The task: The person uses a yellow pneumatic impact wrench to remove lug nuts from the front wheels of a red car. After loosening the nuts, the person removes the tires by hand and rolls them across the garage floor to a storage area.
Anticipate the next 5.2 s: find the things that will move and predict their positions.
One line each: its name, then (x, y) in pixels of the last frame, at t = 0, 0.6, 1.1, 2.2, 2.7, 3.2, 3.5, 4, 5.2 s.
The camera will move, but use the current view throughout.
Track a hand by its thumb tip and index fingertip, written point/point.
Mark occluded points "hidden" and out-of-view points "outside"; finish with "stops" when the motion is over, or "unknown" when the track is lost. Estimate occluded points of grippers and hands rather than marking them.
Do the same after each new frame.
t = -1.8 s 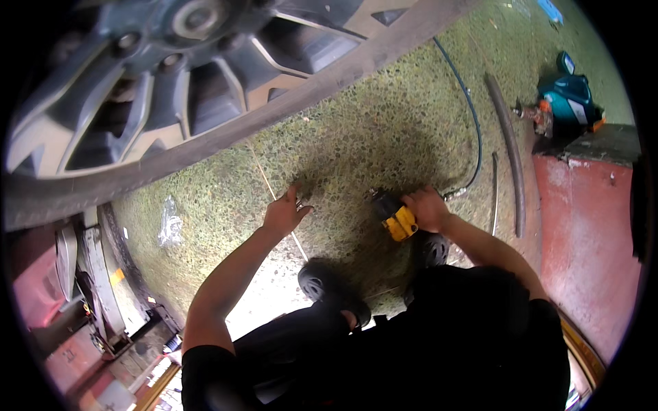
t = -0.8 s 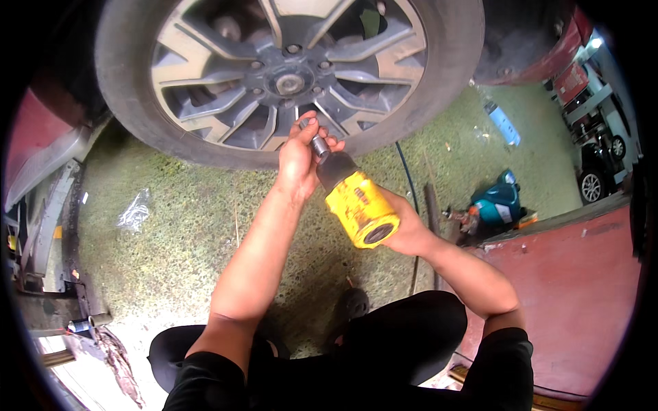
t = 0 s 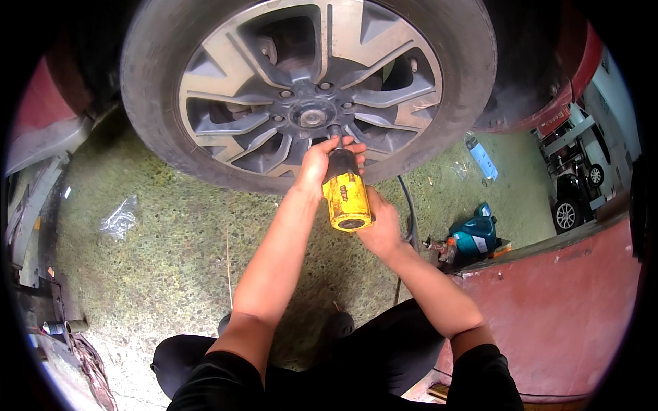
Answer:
yellow pneumatic impact wrench: (347, 193) (334, 189) (347, 186) (367, 226) (370, 186) (363, 189) (361, 176) (372, 220) (329, 158)
metal lug nut: (335, 129) hidden hidden (319, 151) hidden hidden hidden hidden hidden
metal lug nut: (347, 105) (347, 105) (347, 105) (347, 105) hidden hidden hidden (335, 123) hidden
left hand: (336, 137)/(353, 141) (329, 126)/(340, 135) (353, 126)/(353, 137) (325, 149)/(334, 151) (359, 124)/(376, 137) (365, 118)/(372, 130) (370, 118)/(373, 128) (343, 114)/(355, 119) (324, 78)/(333, 94)
right hand: (351, 210)/(361, 197) (339, 208)/(350, 189) (341, 206)/(344, 187) (366, 256)/(368, 231) (360, 204)/(362, 188) (347, 202)/(350, 183) (349, 199)/(352, 181) (370, 240)/(375, 214) (327, 185)/(329, 162)

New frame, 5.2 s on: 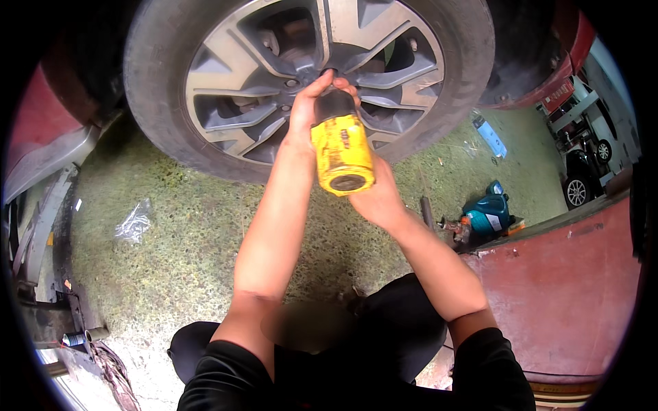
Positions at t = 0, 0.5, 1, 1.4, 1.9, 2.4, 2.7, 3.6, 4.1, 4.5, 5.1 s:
yellow pneumatic impact wrench: (341, 146) (353, 151) (353, 163) (359, 211) (339, 193) (295, 156) (293, 155) (324, 191) (329, 215) (312, 187) (280, 180)
metal lug nut: hidden hidden (336, 89) (310, 107) hidden hidden hidden hidden hidden hidden hidden
metal lug nut: (286, 107) (286, 107) (286, 107) (286, 107) (286, 107) (286, 107) (286, 107) (286, 107) (286, 107) (286, 107) (285, 121)
left hand: (331, 70)/(341, 85) (342, 77)/(345, 88) (342, 83)/(348, 96) (310, 94)/(318, 108) (289, 108)/(313, 113) (287, 83)/(304, 100) (282, 82)/(305, 96) (285, 94)/(309, 102) (283, 117)/(299, 122) (291, 121)/(309, 132) (281, 111)/(287, 118)
right hand: (341, 172)/(342, 150) (336, 179)/(336, 156) (344, 185)/(348, 156) (352, 234)/(354, 198) (335, 214)/(338, 183) (298, 177)/(305, 156) (288, 181)/(290, 162) (325, 211)/(332, 178) (331, 233)/(338, 206) (315, 204)/(325, 178) (289, 201)/(288, 181)

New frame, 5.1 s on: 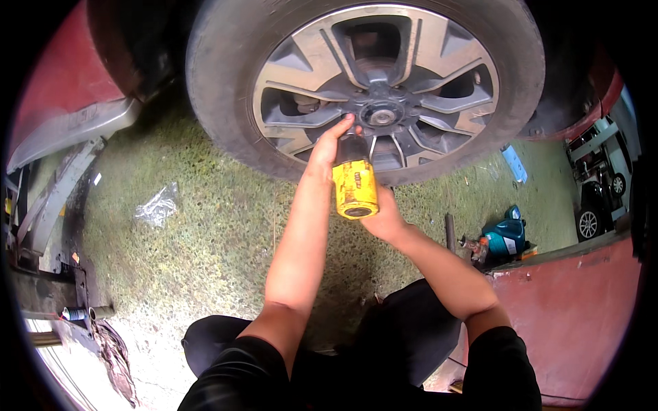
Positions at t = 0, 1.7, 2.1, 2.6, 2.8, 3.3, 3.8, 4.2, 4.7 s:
yellow pneumatic impact wrench: (355, 182) (379, 250) (405, 264) (421, 280) (423, 268) stops
car wheel with black tire and alloy rim: (372, 90) (372, 90) (372, 90) (372, 90) (372, 90) (372, 90) (372, 90) (382, 77) (393, 73)
left hand: (352, 114)/(354, 121) (358, 186)/(363, 189) (327, 256)/(321, 250) (316, 268)/(308, 263) (362, 279)/(359, 273) (377, 307)/(382, 300) (474, 186)/(480, 178) unknown
right hand: (352, 201)/(352, 183) (411, 258)/(406, 236) (425, 261)/(416, 253) (438, 273)/(429, 263) (438, 257)/(430, 246) (407, 281)/(402, 271) (533, 158)/(534, 149) outside (541, 163)/(548, 148)

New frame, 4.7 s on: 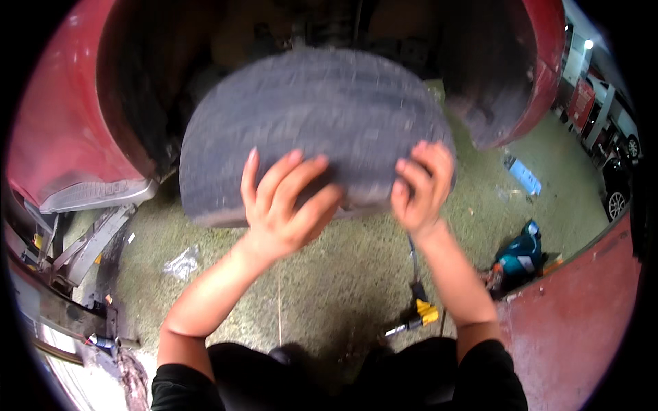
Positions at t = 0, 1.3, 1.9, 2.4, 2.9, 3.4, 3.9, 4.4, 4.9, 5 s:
car wheel with black tire and alloy rim: (319, 139) (317, 215) (332, 285) (341, 345) (313, 320) (324, 307) (328, 297) (332, 297) (330, 308) (322, 305)
left hand: (333, 195)/(333, 186) (314, 260)/(319, 260) (310, 321)/(320, 316) (308, 406)/(331, 383) unknown
right hand: (394, 180)/(395, 162) (386, 193)/(371, 191) (386, 268)/(373, 267) (471, 355)/(441, 350) (588, 300)/(556, 316) (563, 285)/(538, 308) (580, 252)/(568, 283) (595, 253)/(580, 287) (593, 296)/(573, 319) (593, 299)/(573, 321)

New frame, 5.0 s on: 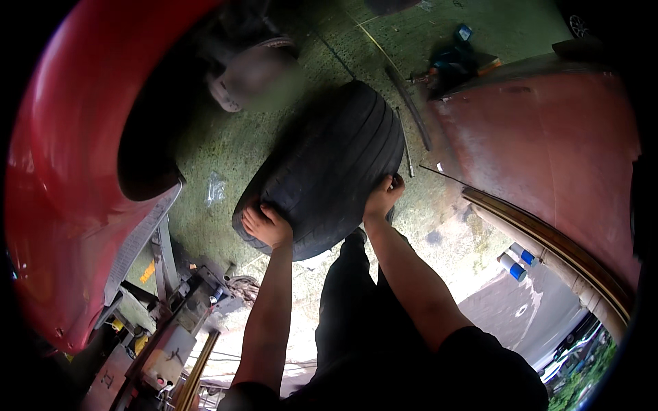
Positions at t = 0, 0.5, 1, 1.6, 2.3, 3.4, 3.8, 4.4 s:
car wheel with black tire and alloy rim: (323, 173) (371, 142) (431, 77) (454, 70) (484, 39) (517, 8) (521, 0) outside
left hand: (264, 203)/(255, 197) (302, 166)/(288, 166) (398, 59)/(377, 51) (434, 90)/(402, 75) (484, 26)/(462, 10) (514, 12)/outside outside outside
right hand: (390, 176)/(397, 174) (421, 145)/(428, 147) (457, 122)/(455, 119) (474, 110)/(481, 113) (507, 53)/(508, 64) (522, 17)/(534, 27) (519, 14)/(534, 22) outside

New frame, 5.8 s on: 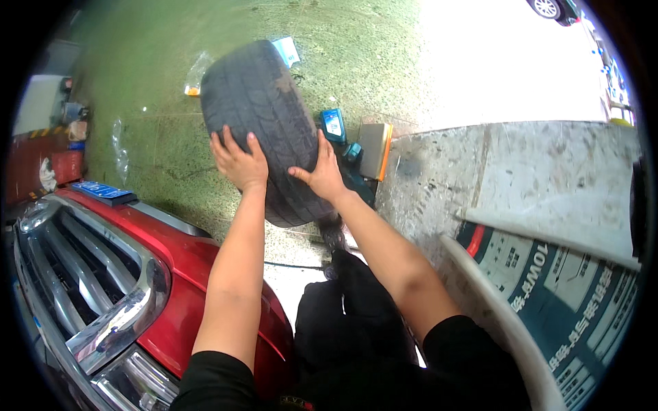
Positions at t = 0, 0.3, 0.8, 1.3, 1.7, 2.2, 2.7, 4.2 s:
car wheel with black tire and alloy rim: (269, 132) (265, 95) (264, 89) (296, 49) (312, 26) outside outside hidden
left hand: (252, 136)/(226, 128) (247, 74)/(225, 69) (248, 46)/(230, 44) outside (254, 40)/(247, 37) outside/(239, 9) outside/(199, 7) (46, 119)/(47, 119)
right hand: (292, 171)/(325, 130) (279, 112)/(318, 85) (277, 83)/(313, 69) (327, 35)/(351, 43) (374, 9)/(387, 22) outside outside unknown

